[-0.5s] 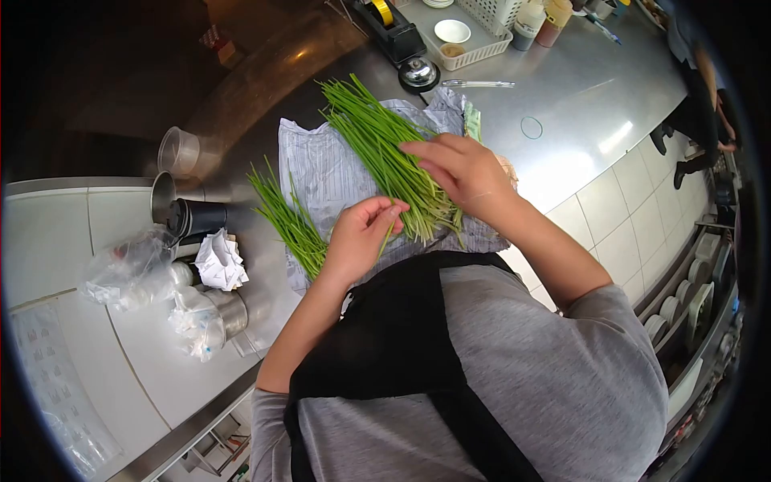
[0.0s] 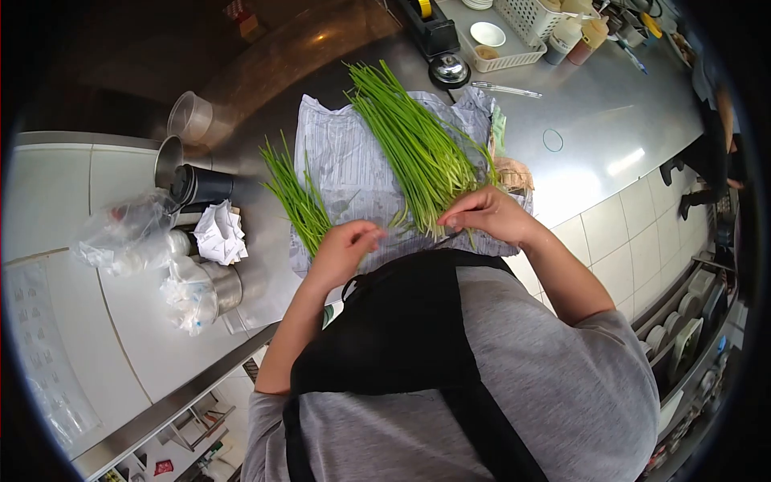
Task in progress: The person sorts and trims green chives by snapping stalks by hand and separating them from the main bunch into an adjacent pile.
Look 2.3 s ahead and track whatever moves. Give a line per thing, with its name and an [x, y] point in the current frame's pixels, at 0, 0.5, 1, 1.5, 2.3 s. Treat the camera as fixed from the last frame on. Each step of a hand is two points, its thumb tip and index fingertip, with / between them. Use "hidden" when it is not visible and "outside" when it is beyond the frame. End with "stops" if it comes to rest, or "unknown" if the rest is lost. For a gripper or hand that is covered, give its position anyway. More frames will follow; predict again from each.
single green chive stalk: hidden hidden hidden [427, 113] [319, 147]
left hand: [374, 234]/[379, 236] [321, 207]/[312, 194] [410, 201]/[411, 200] [438, 190]/[440, 186] [356, 175]/[361, 172]
right hand: [453, 224]/[444, 222] [466, 195]/[463, 189] [431, 186]/[437, 186] [443, 168]/[442, 167] [467, 166]/[471, 162]

